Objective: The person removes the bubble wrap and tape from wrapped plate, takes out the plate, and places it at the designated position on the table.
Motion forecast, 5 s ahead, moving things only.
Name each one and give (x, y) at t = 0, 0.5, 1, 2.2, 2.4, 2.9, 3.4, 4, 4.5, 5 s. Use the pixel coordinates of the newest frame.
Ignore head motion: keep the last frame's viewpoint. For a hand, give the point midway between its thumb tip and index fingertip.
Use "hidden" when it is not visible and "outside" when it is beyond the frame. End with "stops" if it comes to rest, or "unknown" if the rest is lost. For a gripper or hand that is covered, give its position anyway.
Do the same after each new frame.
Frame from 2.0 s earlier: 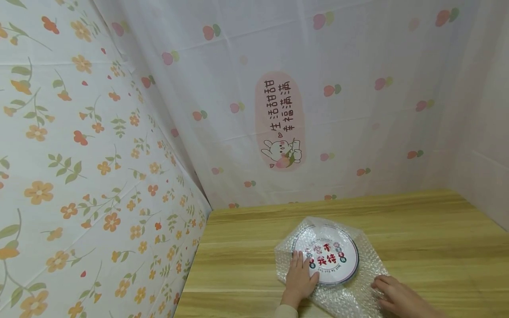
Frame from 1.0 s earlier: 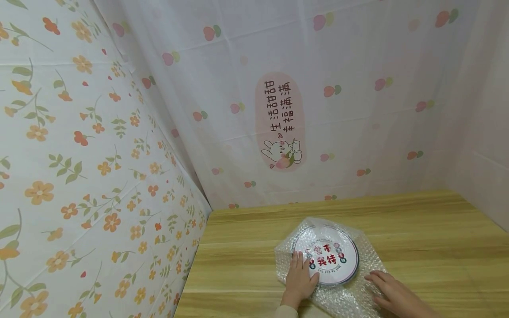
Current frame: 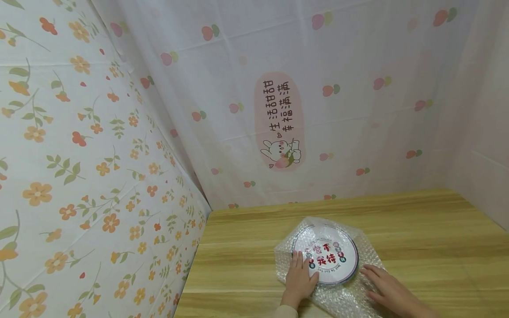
right hand: (366, 284) (365, 282) (364, 278) (356, 274) (356, 274) (354, 274) (354, 273) (353, 272) (352, 271) (349, 268)

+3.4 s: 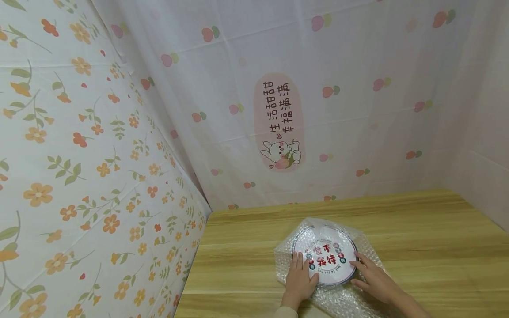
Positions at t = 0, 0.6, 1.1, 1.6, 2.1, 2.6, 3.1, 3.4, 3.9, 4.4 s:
right hand: (354, 274) (353, 273) (352, 271) (349, 269) (348, 267) stops

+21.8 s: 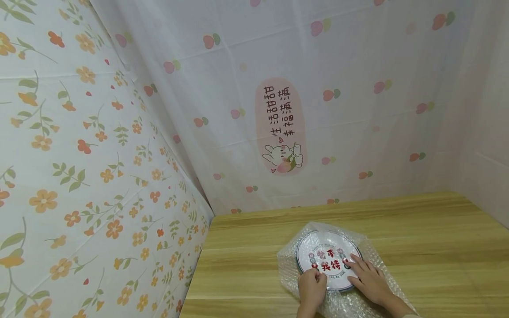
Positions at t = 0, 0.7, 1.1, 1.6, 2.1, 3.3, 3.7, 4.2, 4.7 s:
left hand: (325, 281) (325, 281) (323, 283) (322, 284) (320, 284) (317, 287) stops

